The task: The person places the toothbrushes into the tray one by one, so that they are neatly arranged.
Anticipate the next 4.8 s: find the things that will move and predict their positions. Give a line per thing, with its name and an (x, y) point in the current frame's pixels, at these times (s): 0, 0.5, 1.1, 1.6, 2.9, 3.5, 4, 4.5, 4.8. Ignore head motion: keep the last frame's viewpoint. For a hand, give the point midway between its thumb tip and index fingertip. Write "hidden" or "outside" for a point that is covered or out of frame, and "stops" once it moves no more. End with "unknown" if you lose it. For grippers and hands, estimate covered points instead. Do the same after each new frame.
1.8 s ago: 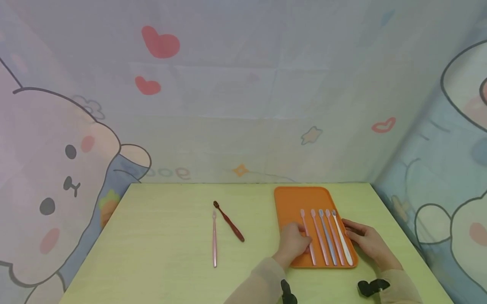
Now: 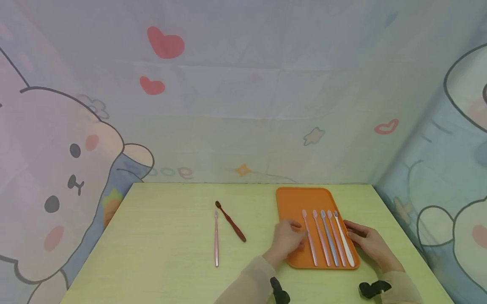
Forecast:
left hand: (299, 224) (283, 216) (244, 213) (224, 218) (216, 231) stops

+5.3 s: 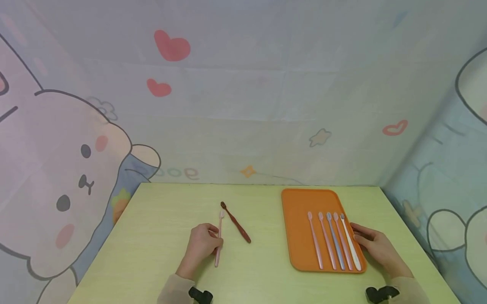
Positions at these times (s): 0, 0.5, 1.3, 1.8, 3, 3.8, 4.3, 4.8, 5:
pink toothbrush: (219, 239) (219, 239) (218, 238) (220, 234) (286, 235) (304, 236) stops
left hand: (220, 231) (220, 232) (219, 230) (221, 226) (281, 225) (300, 229) (302, 231) stops

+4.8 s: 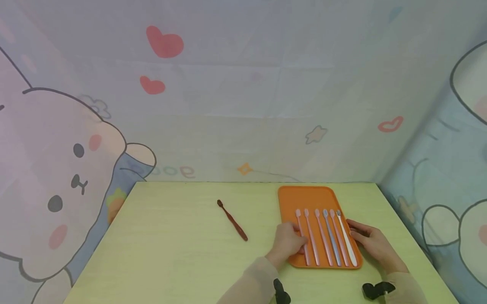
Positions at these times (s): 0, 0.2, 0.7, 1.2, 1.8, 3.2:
left hand: (299, 230) (299, 230) (299, 231) (299, 231) (297, 228) (256, 217)

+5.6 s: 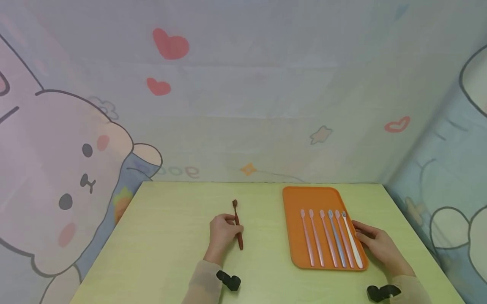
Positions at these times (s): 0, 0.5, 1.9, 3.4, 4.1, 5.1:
dark red toothbrush: (238, 225) (238, 225) (245, 220) (295, 233) (296, 236) (295, 237)
left hand: (237, 218) (238, 218) (245, 214) (293, 227) (292, 235) (263, 207)

